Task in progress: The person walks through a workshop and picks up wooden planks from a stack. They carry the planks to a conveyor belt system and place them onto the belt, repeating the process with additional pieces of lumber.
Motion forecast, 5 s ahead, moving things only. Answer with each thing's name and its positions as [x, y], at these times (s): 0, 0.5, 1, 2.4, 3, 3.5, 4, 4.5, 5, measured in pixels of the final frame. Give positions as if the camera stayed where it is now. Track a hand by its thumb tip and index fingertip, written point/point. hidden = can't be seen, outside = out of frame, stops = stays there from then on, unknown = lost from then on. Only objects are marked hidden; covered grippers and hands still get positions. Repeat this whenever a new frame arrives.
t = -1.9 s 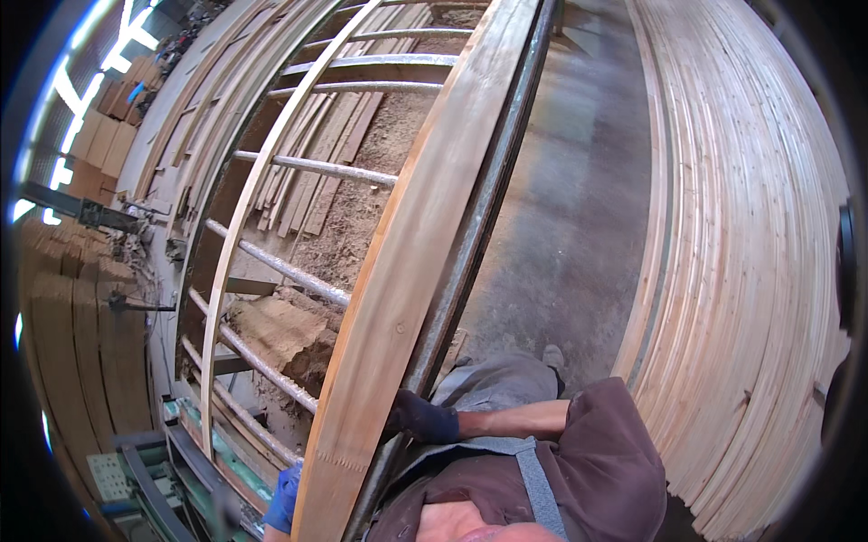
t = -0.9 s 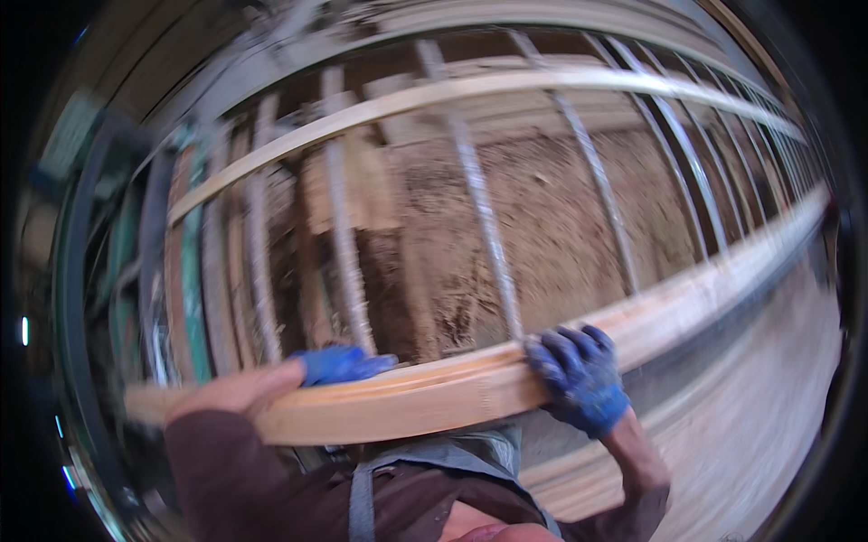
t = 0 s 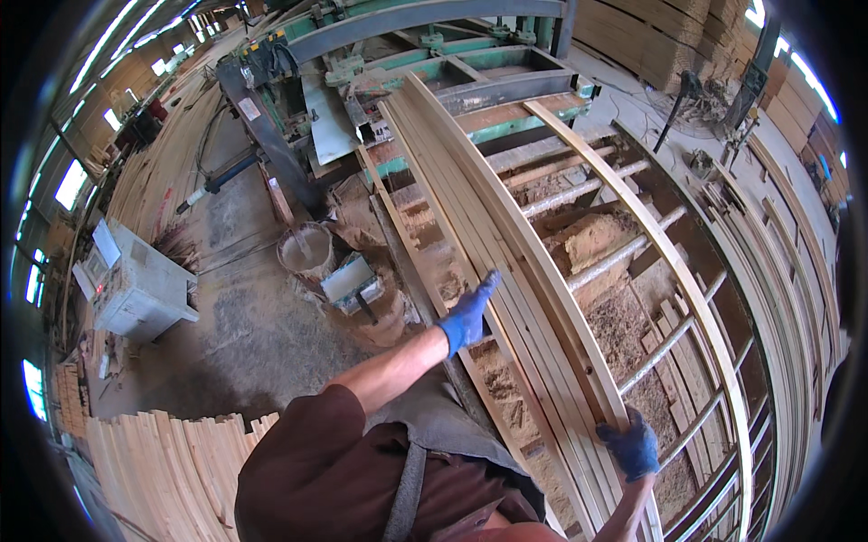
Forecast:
bundle of long wooden planks: [576, 393] [562, 395] [584, 407] [411, 230] stops
metal scraper: hidden hidden hidden [330, 262] [328, 244] [397, 146] [435, 124] [393, 140] [356, 150]
left hand: [493, 279]/[484, 289] [514, 315]/[499, 334] [541, 395]/[524, 378] [317, 265]/[317, 267] [331, 259]/[330, 262] [340, 199]/[348, 205] [317, 286]/[316, 288] [293, 291]/[295, 296] [297, 307]/[298, 312]
right hand: [599, 430]/[625, 408] [596, 438]/[609, 426] [619, 415]/[622, 421] [379, 409]/[381, 404] [331, 329]/[346, 319] [401, 162]/[406, 164] [430, 134]/[436, 137] [388, 151]/[396, 150] [355, 164]/[363, 160]

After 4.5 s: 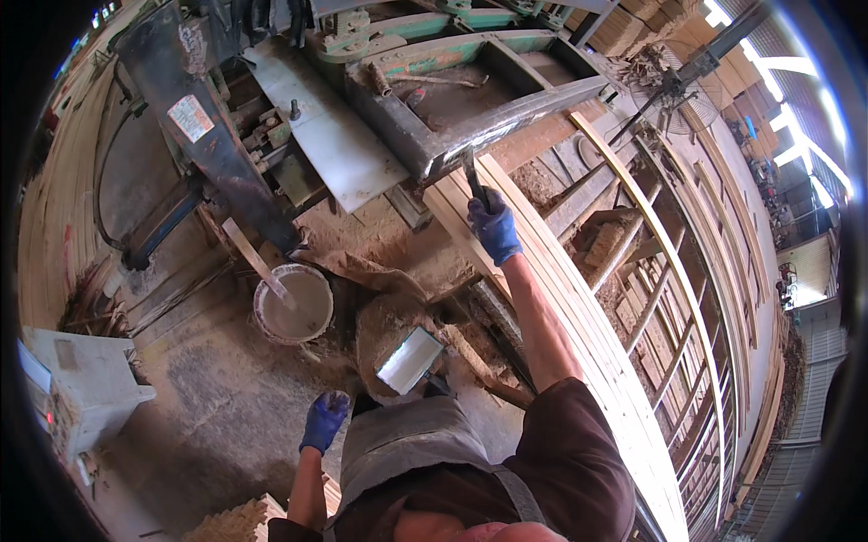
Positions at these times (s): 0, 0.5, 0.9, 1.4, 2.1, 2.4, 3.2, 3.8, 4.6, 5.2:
metal scraper: [473, 180] [453, 217] [454, 362] [447, 381] [530, 144] [488, 166] [511, 149] [464, 184] [475, 210] [459, 219]
left hand: [345, 400]/[344, 401] [361, 417]/[356, 417] [408, 432]/[406, 429] [450, 386]/[453, 386] [299, 450]/[308, 447] [322, 474]/[331, 477] [306, 428]/[312, 426] [302, 428]/[308, 430] [306, 424]/[312, 425] [299, 429]/[306, 431]
right hand: [472, 201]/[474, 194] [470, 249]/[466, 233] [474, 372]/[466, 352] [465, 397]/[460, 391] [535, 159]/[532, 151] [493, 186]/[490, 172] [512, 156]/[506, 154] [464, 192]/[464, 183] [481, 224]/[477, 210] [480, 237]/[466, 220]

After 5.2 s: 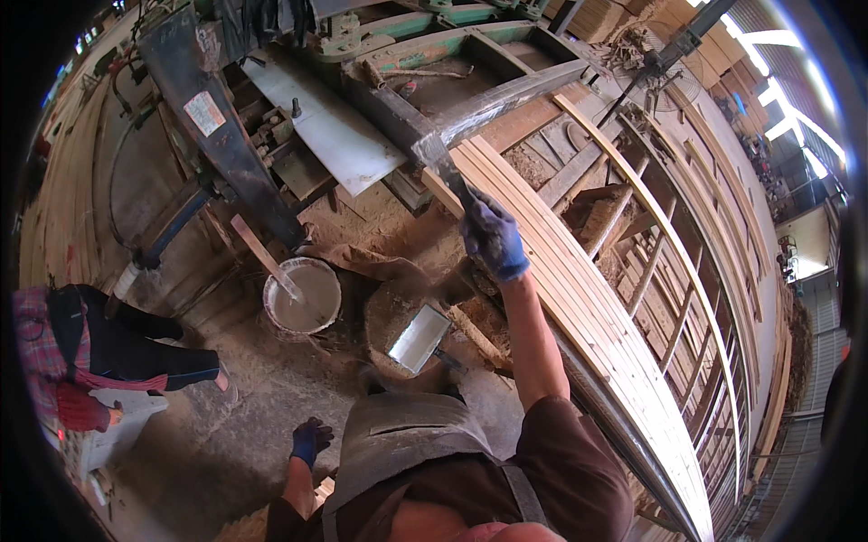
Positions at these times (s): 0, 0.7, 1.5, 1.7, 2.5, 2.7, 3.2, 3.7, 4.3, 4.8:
metal scraper: [458, 190] [462, 360] [348, 366] [354, 342] hidden hidden hidden hidden hidden hidden
left hand: [315, 419]/[322, 421] [344, 448]/[351, 451] [370, 378]/[381, 381] [369, 362]/[369, 366] [335, 455]/[337, 456] [353, 518]/[362, 513] outside [502, 489]/[522, 463] [597, 416]/[629, 395] [609, 404]/[638, 379]
right hand: [479, 203]/[464, 190] [475, 372]/[474, 367] [376, 404]/[376, 381] [413, 411]/[414, 399] [452, 398]/[451, 397] [405, 397]/[405, 398] [281, 515]/[283, 513] outside [348, 513]/[347, 511] [345, 510]/[344, 507]

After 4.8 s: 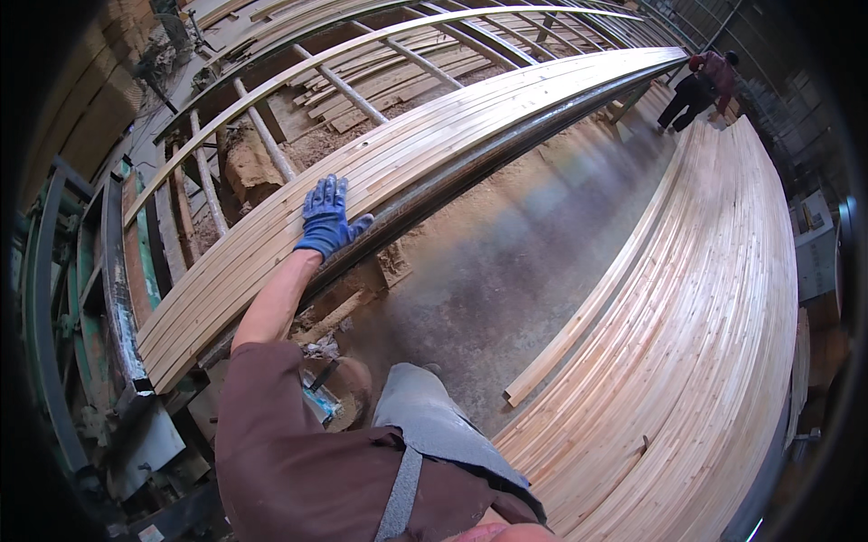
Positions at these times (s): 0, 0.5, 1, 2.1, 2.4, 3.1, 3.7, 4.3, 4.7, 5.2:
long pine plank: hidden hidden hidden [657, 510] [659, 508] [679, 511] [721, 456] [742, 451] [732, 481] [696, 445]
left hand: [367, 218]/[343, 178] [399, 212]/[377, 186] [507, 432]/[495, 428] outside outside outside [685, 498]/[670, 509] [701, 499]/[693, 506] [704, 512]/[695, 518] [643, 499]/[631, 501]
right hand: [498, 473]/[496, 472] [496, 496]/[490, 504] outside outside outside outside [652, 538]/outside [686, 541]/[683, 533] outside [625, 541]/[636, 533]

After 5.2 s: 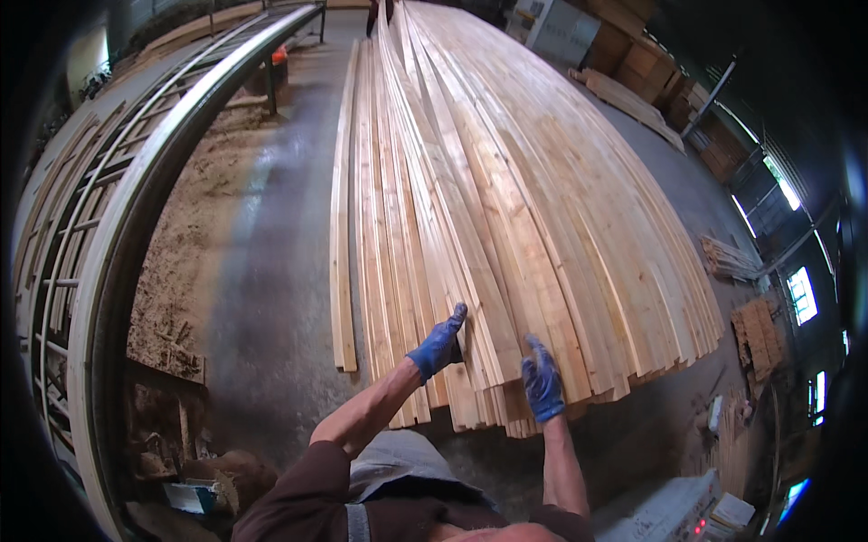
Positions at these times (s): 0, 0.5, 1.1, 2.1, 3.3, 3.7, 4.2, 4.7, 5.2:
long pine plank: [445, 210] [439, 222] [444, 244] [440, 249] [349, 198] [335, 211] [332, 187] [330, 218] [317, 204]
long pine plank: hidden hidden [473, 255] [465, 278] [530, 262] [638, 227] [508, 184] [723, 120] [584, 190]
left hand: [462, 308]/[474, 322] [460, 331]/[475, 342] [448, 329]/[469, 341] [442, 318]/[462, 332] [332, 310]/[362, 326] [318, 326]/[350, 345] [321, 332]/[349, 346] [321, 347]/[351, 363] [304, 354]/[334, 368]
right hand: [515, 359]/[522, 339] [514, 385]/[523, 363] [535, 400]/[533, 390] [483, 417]/[481, 418] [567, 436]/[572, 439] [731, 388]/[737, 372] [621, 393]/[617, 395] [763, 374]/[761, 370] [673, 355]/[668, 357]

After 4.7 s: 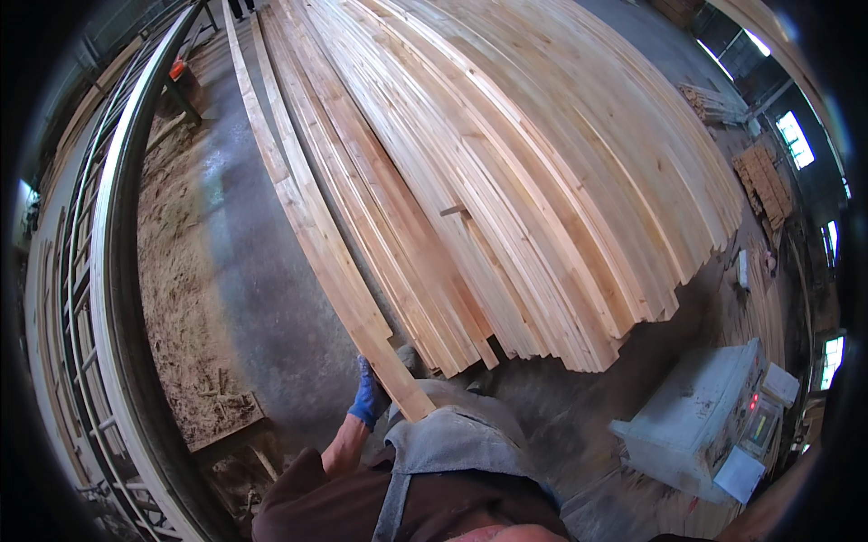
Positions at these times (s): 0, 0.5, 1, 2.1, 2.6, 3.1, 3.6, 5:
long pine plank: [301, 217] [280, 210] [289, 227] [253, 239] [255, 247] [253, 255] [241, 254] hidden
long pine plank: [759, 27] [574, 80] [559, 92] hidden hidden hidden hidden hidden
left hand: [358, 357]/[392, 355] [345, 370]/[379, 367] [347, 378]/[380, 373] [301, 393]/[336, 391] [303, 394]/[337, 390] [308, 413]/[337, 407] [310, 439]/[332, 432] unknown
right hand: [806, 312]/[803, 300] [709, 252]/[704, 252] [696, 250]/[692, 257] [710, 270]/[705, 268] [701, 260]/[698, 259] [706, 268]/[704, 259] [705, 269]/[704, 260] [749, 287]/[739, 287]

